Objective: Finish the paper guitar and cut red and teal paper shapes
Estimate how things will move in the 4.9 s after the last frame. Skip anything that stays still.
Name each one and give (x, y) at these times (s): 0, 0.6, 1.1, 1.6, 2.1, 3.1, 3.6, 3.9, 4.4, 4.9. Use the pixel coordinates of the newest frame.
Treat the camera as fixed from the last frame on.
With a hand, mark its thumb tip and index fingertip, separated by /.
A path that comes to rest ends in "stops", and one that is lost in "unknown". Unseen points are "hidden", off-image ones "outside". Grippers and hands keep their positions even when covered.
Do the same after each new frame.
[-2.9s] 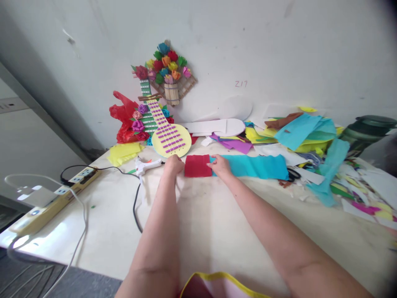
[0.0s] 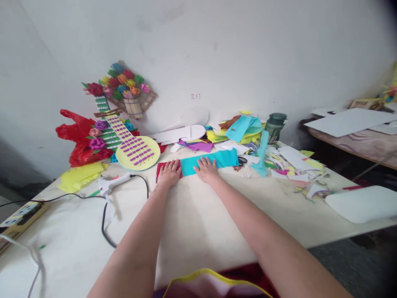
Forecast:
black-handled scissors: (240, 160) hidden hidden hidden hidden (252, 150) (199, 152) (190, 157) stops
left hand: (180, 168)/(177, 160) (198, 163)/(195, 155) (214, 169)/(209, 160) (215, 169)/(210, 161) (215, 168)/(210, 162) (213, 168)/(210, 161) (171, 159)/(165, 158) (168, 165)/(157, 168) (170, 166)/(159, 169) (168, 165)/(161, 166)
right hand: (194, 166)/(198, 160) (240, 157)/(238, 155) (243, 159)/(244, 158) (239, 162)/(237, 159) (240, 162)/(238, 158) (250, 155)/(248, 152) (196, 157)/(196, 156) (186, 161)/(187, 162) (189, 161)/(190, 161) (190, 161)/(190, 161)

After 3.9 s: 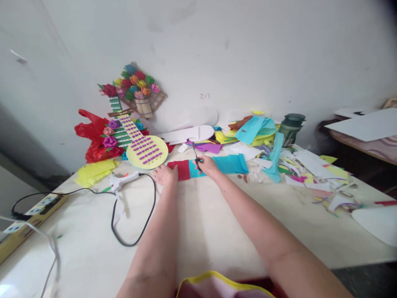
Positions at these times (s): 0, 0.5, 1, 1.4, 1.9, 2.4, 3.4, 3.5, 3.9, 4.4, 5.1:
black-handled scissors: (197, 158) (200, 159) (200, 159) (200, 158) (200, 157) (201, 159) (203, 155) (203, 155) (208, 153) (199, 156) (199, 157)
left hand: (176, 166)/(165, 168) (177, 166)/(166, 169) (176, 166)/(169, 165) (175, 165)/(168, 166) (177, 167)/(167, 160) (179, 165)/(168, 159) (194, 166)/(191, 160) (194, 166)/(191, 159) (194, 166)/(191, 160) (193, 166)/(191, 160) (168, 166)/(168, 160)
right hand: (193, 162)/(194, 162) (197, 162)/(198, 162) (198, 162)/(198, 162) (198, 162)/(198, 162) (198, 162)/(198, 162) (200, 160)/(199, 162) (202, 158)/(202, 158) (203, 158)/(202, 158) (207, 156)/(207, 156) (196, 158)/(196, 157) (196, 160)/(196, 160)

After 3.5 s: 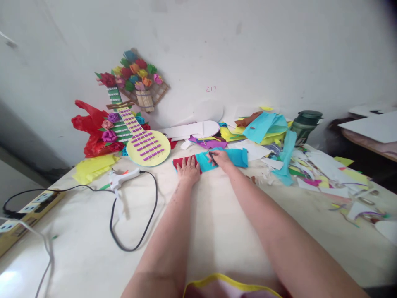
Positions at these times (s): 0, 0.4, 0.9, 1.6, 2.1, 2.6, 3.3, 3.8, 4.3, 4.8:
black-handled scissors: (208, 153) (214, 151) (204, 154) (203, 155) (204, 155) (203, 154) (194, 153) (210, 162) (213, 164) (205, 162)
left hand: (198, 164)/(194, 157) (198, 164)/(195, 157) (197, 164)/(195, 157) (170, 164)/(171, 157) (193, 166)/(185, 160) (193, 165)/(185, 160) (199, 150)/(198, 155) (214, 160)/(216, 165) (216, 162)/(218, 167) (206, 159)/(209, 163)
right hand: (208, 156)/(207, 156) (212, 154)/(212, 154) (201, 156)/(200, 155) (200, 159)/(200, 158) (201, 158)/(201, 158) (201, 159)/(200, 158) (200, 157)/(199, 159) (209, 143)/(209, 148) (255, 137)/(250, 138) (210, 149)/(204, 148)

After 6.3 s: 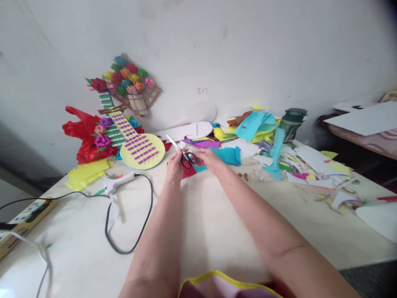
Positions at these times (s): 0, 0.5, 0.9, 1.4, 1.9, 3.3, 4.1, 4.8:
black-handled scissors: (182, 152) (191, 152) (200, 155) (209, 171) (216, 178) (192, 169) (214, 175) (211, 176)
left hand: (182, 149)/(185, 151) (186, 148)/(191, 146) (191, 164)/(194, 164) (194, 174)/(196, 166) (193, 176)/(195, 166) unknown
right hand: (191, 152)/(193, 155) (195, 158)/(196, 160) (199, 154)/(197, 157) (206, 166)/(207, 174) (211, 173)/(215, 183) (200, 168)/(197, 170) (209, 171)/(213, 183) (205, 172)/(210, 184)

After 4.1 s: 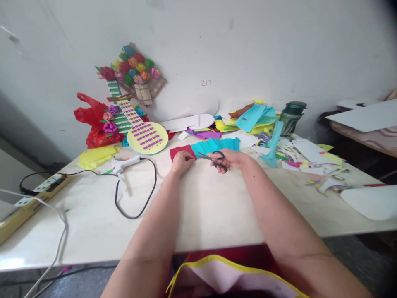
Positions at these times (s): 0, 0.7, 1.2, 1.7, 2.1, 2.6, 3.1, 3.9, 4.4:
black-handled scissors: (212, 159) (209, 160) (206, 160) (202, 162) (200, 162) (194, 163) stops
right hand: (208, 154)/(211, 166) (205, 155)/(209, 167) (202, 155)/(207, 167) (197, 157)/(202, 168) (192, 159)/(199, 167) (187, 165)/(199, 173) (187, 163)/(197, 169) stops

